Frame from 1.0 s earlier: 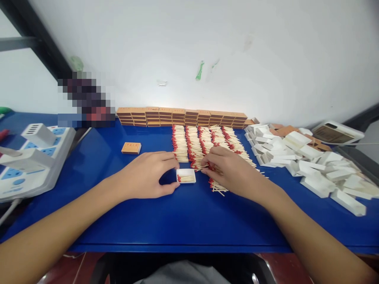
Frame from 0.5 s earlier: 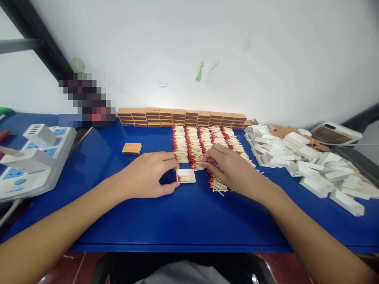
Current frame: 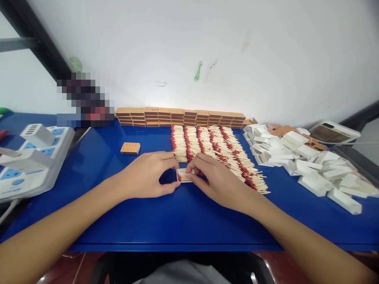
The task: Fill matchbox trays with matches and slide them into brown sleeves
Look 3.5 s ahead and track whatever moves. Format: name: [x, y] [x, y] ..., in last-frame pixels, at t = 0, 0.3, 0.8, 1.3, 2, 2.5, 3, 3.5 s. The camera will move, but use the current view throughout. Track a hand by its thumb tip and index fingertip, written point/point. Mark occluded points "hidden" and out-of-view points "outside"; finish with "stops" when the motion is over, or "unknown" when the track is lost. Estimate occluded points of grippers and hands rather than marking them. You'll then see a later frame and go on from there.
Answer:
red-tipped wooden match: hidden hidden hidden hidden [198, 167] [191, 171] hidden hidden
right hand: [189, 173]/[189, 177] [192, 170]/[191, 174] [202, 168]/[199, 172] [204, 166]/[207, 171] [203, 166]/[203, 169] [194, 169]/[194, 172] [201, 167]/[203, 173] [199, 164]/[200, 168]

